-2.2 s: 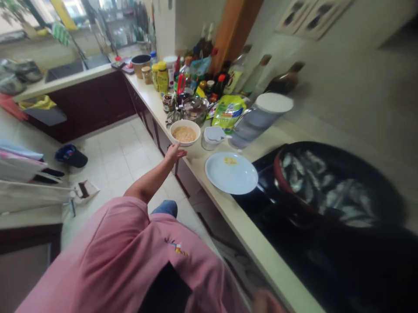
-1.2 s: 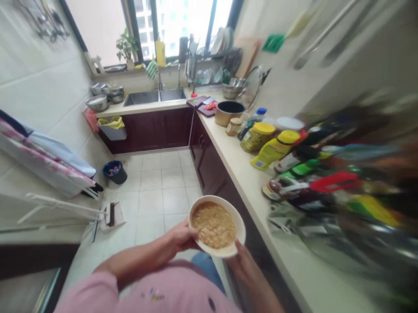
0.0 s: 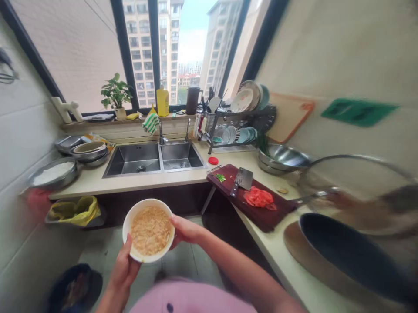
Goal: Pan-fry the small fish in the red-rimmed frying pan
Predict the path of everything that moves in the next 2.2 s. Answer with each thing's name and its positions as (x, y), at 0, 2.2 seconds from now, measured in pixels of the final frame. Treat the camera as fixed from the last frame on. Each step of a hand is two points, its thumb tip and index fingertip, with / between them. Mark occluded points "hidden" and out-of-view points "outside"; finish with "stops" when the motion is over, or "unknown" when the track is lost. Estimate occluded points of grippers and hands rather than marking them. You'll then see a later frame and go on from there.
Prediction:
right hand: (168, 218)/(157, 215) (229, 92)/(230, 90)

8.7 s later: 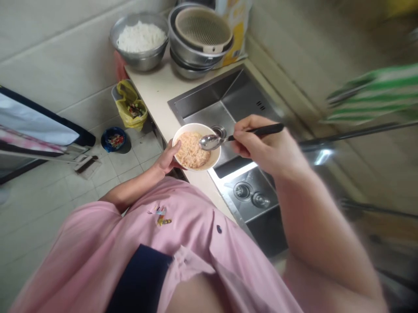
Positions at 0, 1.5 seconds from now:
white bowl of soaked dried shrimp: (196, 147) (205, 144)
metal spoon with black handle: (235, 136) (201, 145)
left hand: (181, 140)/(184, 139) (189, 143)/(188, 134)
right hand: (227, 133)/(235, 138) (199, 154)/(197, 159)

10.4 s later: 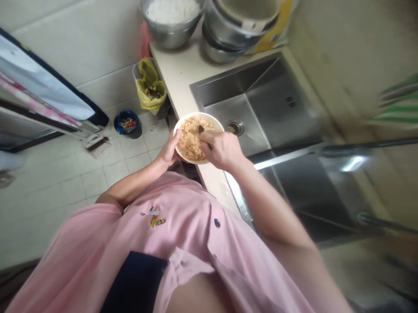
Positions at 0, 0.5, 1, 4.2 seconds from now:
metal spoon with black handle: (205, 137) (196, 148) (193, 137) (183, 141)
right hand: (199, 148)/(198, 153) (191, 154)/(191, 159) (198, 148)/(195, 152) (193, 149)/(193, 153)

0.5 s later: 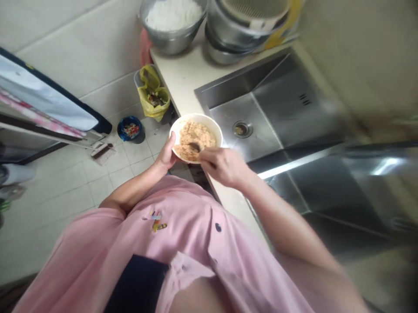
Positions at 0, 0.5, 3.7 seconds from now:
metal spoon with black handle: (201, 150) (197, 140) (187, 144)
right hand: (196, 157)/(196, 162) (202, 151)/(200, 155) (197, 152)/(198, 156)

